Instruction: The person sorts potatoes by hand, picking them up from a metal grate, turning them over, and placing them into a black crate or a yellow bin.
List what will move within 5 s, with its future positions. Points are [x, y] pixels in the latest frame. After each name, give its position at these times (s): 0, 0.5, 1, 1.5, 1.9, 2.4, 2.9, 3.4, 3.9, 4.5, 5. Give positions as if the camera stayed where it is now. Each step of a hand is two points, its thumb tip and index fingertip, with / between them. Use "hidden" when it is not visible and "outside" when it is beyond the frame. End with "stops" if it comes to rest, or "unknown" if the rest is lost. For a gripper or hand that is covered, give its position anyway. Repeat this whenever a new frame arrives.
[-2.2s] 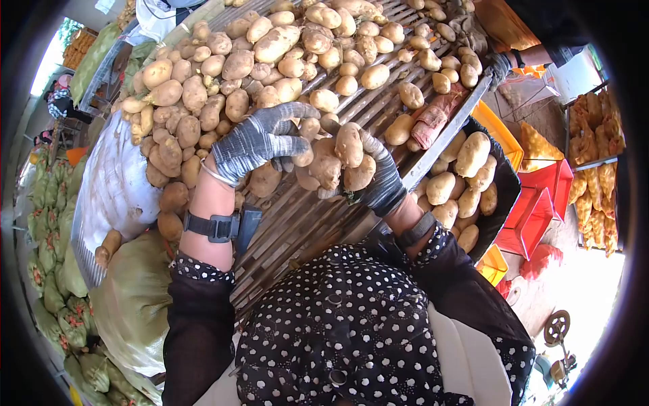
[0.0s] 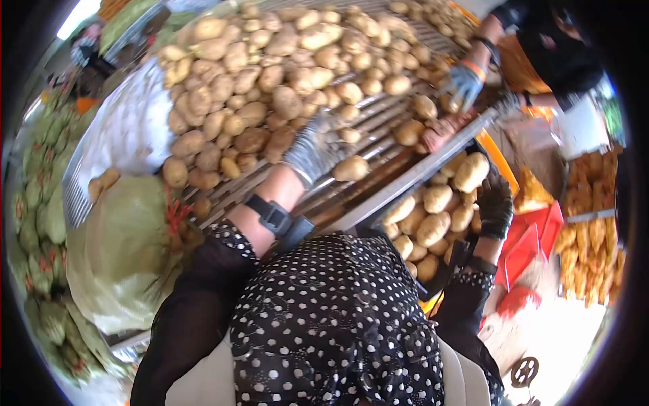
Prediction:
large rough brown potato: hidden [186, 145] [226, 130] [327, 146] [352, 127] [351, 152] [367, 157] [372, 160] [366, 157] [390, 166] [414, 219]
medium rough brown potato: hidden hidden hidden hidden [213, 95] [305, 122] [353, 129] [362, 125] [357, 126] [391, 132] [427, 187]
oblong scabby potato: [251, 140] [251, 140] [251, 140] [251, 140] [251, 140] [251, 140] [251, 140] [273, 135] [304, 128] [362, 135] [397, 180]
large oval tan potato: [281, 144] [281, 144] [281, 144] [281, 144] [281, 144] [281, 144] [281, 144] [281, 144] [281, 144] [281, 144] [306, 145]
left hand: [323, 108]/[346, 122] [199, 151]/[183, 142] [218, 122]/[218, 127] [236, 99]/[222, 97] [221, 94]/[209, 84] [301, 117]/[310, 107] [233, 135]/[233, 128] [260, 146]/[262, 123] [298, 119]/[305, 111] [288, 147]/[278, 140] [311, 143]/[308, 132]
right hand: [500, 186]/[495, 178] [389, 154]/[384, 145] [380, 144]/[376, 137] [334, 133]/[322, 126] [391, 108]/[350, 110] [362, 121]/[336, 122] [371, 126]/[349, 125] [384, 120]/[352, 119] [376, 118]/[348, 117] [415, 133]/[393, 131] [447, 189]/[426, 174]

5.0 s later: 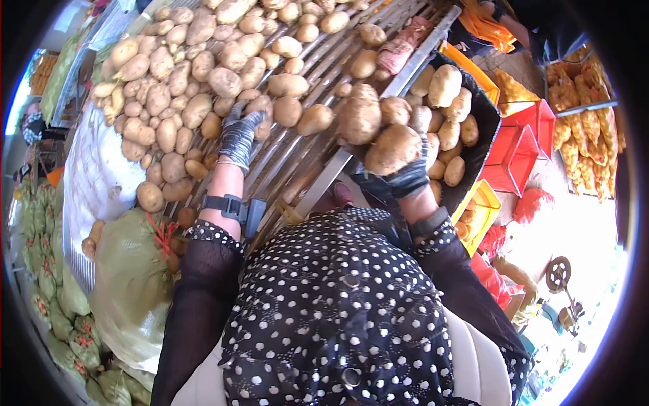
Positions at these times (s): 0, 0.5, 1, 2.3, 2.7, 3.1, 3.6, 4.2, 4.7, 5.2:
large rough brown potato: [392, 150] [423, 167] [493, 228] hidden hidden hidden hidden hidden hidden hidden
medium rough brown potato: [394, 112] [428, 129] [506, 207] hidden hidden hidden hidden hidden hidden hidden
oblong scabby potato: [359, 115] [398, 130] [494, 200] hidden hidden hidden hidden hidden hidden hidden
large oval tan potato: [259, 115] [337, 130] [480, 191] hidden hidden hidden hidden hidden hidden hidden
large round yellow potato: hidden hidden hidden hidden hidden hidden hidden [199, 142] [252, 149] [252, 149]
long smooth yellow potato: hidden hidden hidden hidden hidden hidden hidden [263, 148] [284, 136] [284, 136]
left hand: [261, 111]/[256, 101] [331, 118]/[348, 103] [494, 169]/[490, 176] [250, 187]/[253, 180] [234, 236]/[229, 230] [234, 231]/[221, 220] [153, 178]/[137, 179] [228, 157]/[210, 154] [166, 173]/[154, 175] [180, 188]/[154, 175]
right hand: [418, 107]/[389, 98] [449, 130]/[418, 113] [515, 216]/[510, 204] [548, 195]/[536, 183] [459, 113]/[450, 104] [277, 178]/[261, 160] [310, 156]/[297, 145] [308, 157]/[294, 144] [330, 140]/[324, 134] [311, 154]/[310, 143]

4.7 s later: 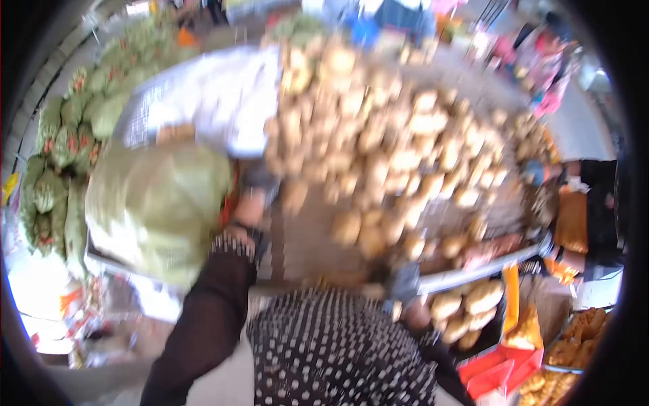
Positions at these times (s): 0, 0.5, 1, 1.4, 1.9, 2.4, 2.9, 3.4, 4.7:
bunch of small potato pieces: hidden hidden [279, 192] [273, 217] [296, 223] [314, 220] [290, 231] [287, 239] [275, 230]
left hand: [277, 171]/[268, 160] [273, 188]/[266, 158] [279, 188]/[270, 171] [263, 207]/[277, 215] [286, 205]/[301, 211] [311, 217]/[316, 206] [289, 213]/[295, 215] [286, 225]/[300, 217] [269, 212]/[277, 215]
right hand: [390, 270]/[391, 263] [376, 271]/[383, 264] [378, 268]/[380, 259] [378, 257]/[382, 249] [370, 184]/[370, 161] [431, 202]/[438, 188] [362, 205]/[355, 195] [311, 209]/[313, 191] [408, 233]/[410, 212]

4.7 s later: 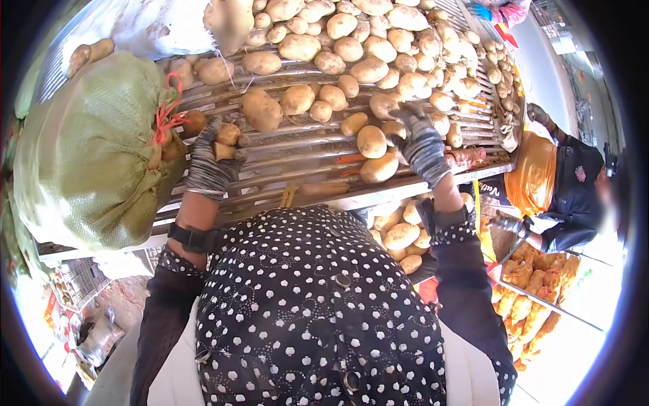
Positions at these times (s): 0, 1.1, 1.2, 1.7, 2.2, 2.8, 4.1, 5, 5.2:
bunch of small potato pieces: [226, 141] [232, 143] [240, 147] [260, 141] [377, 162] [392, 169] [221, 152] [249, 127] [243, 131]
large knobby yellow potato: [261, 110] [261, 110] [261, 110] [292, 97] [431, 144] [478, 245] hidden hidden hidden
large round yellow potato: [371, 141] [334, 132] [310, 140] [309, 144] [393, 186] [440, 255] hidden hidden hidden
left hand: [217, 118]/[227, 121] [216, 121]/[229, 124] [231, 121]/[243, 127] [264, 125]/[271, 118] [397, 157]/[401, 144] [409, 148]/[412, 152] [213, 127]/[224, 132] [238, 104]/[254, 106] [236, 108]/[250, 111]
right hand: [393, 135]/[395, 110] [323, 111]/[319, 96] [284, 123]/[283, 98] [297, 125]/[307, 88] [418, 168]/[419, 127] [469, 257]/[459, 233] [320, 133]/[309, 107] [435, 116]/[432, 102] [418, 136]/[414, 124]

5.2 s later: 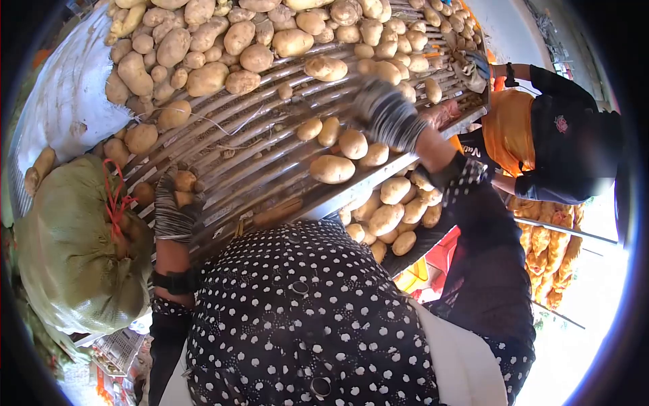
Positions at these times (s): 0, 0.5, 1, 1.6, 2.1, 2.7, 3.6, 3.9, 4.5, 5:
bunch of small potato pieces: [184, 188] [186, 190] [194, 190] [190, 191] [193, 182] stops
left hand: [168, 170]/[184, 165] [169, 174]/[184, 168] [181, 170]/[194, 168] [176, 172]/[187, 169] [178, 164]/[188, 165] [181, 162]/[189, 166] stops
right hand: [356, 125]/[349, 113] [377, 108]/[382, 83] [386, 120]/[385, 92] [373, 100]/[353, 92] [324, 68]/[315, 47] [127, 38]/[126, 8] [165, 56]/[164, 37] [147, 91]/[147, 59] [291, 142]/[276, 124] [256, 55]/[239, 36]

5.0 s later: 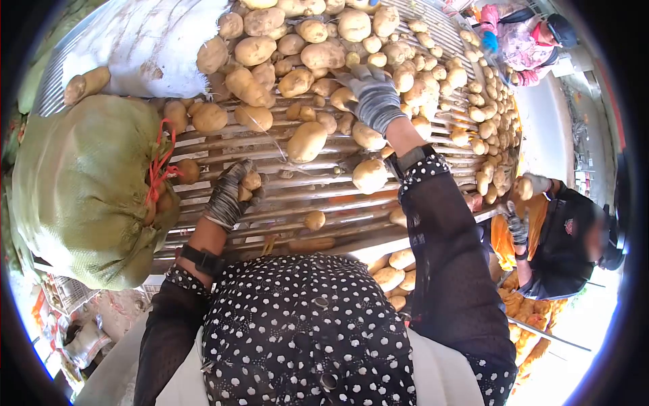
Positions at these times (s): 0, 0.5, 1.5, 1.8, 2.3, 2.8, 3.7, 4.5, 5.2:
bunch of small potato pieces: [248, 185] [249, 185] [319, 170] [285, 158] [286, 156] [286, 162] [289, 169] [286, 170] [277, 169]
small round blemished potato: hidden hidden [302, 167] [260, 159] [261, 158] [263, 163] [267, 168] [265, 170] [254, 169]
round tan potato: hidden hidden hidden [384, 131] [384, 131] [384, 131] [384, 131] [368, 132] [356, 196]
left hand: [245, 163]/[252, 167] [247, 162]/[252, 168] [292, 136]/[322, 147] [258, 140]/[283, 137] [252, 139]/[287, 137] [254, 140]/[290, 141] [255, 143]/[291, 146] [256, 145]/[285, 149] [242, 144]/[273, 146]
right hand: [352, 100]/[344, 76] [386, 140]/[383, 117] [328, 179]/[334, 141] [352, 186]/[347, 167] [410, 161]/[412, 144] [388, 152]/[392, 121] [376, 142]/[368, 114] [371, 148]/[373, 115] [357, 184]/[358, 152]

